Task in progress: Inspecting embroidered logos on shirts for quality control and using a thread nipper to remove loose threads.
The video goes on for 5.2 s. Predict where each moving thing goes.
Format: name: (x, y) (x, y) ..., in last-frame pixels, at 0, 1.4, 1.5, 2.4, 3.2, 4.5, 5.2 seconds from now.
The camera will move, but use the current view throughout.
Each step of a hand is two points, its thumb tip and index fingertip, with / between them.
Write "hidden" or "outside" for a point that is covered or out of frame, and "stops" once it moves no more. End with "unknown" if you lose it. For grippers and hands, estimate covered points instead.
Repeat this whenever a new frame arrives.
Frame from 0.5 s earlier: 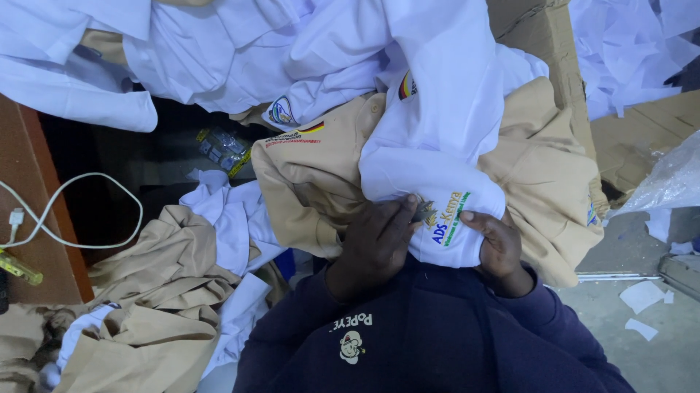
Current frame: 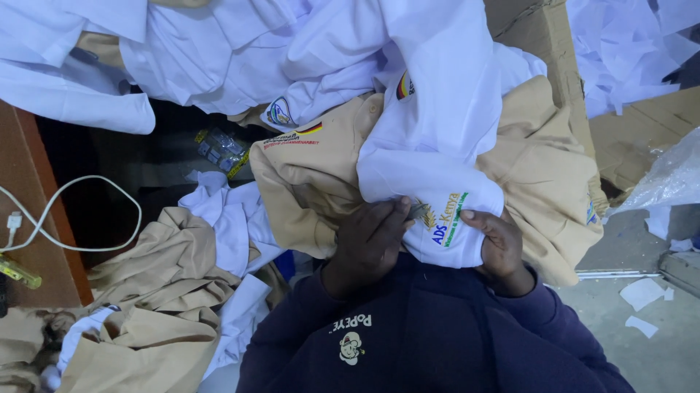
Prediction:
right hand: (461, 215)/(454, 190) (461, 216)/(444, 189) (465, 215)/(445, 189) (472, 209)/(438, 186) (467, 209)/(434, 183) stops

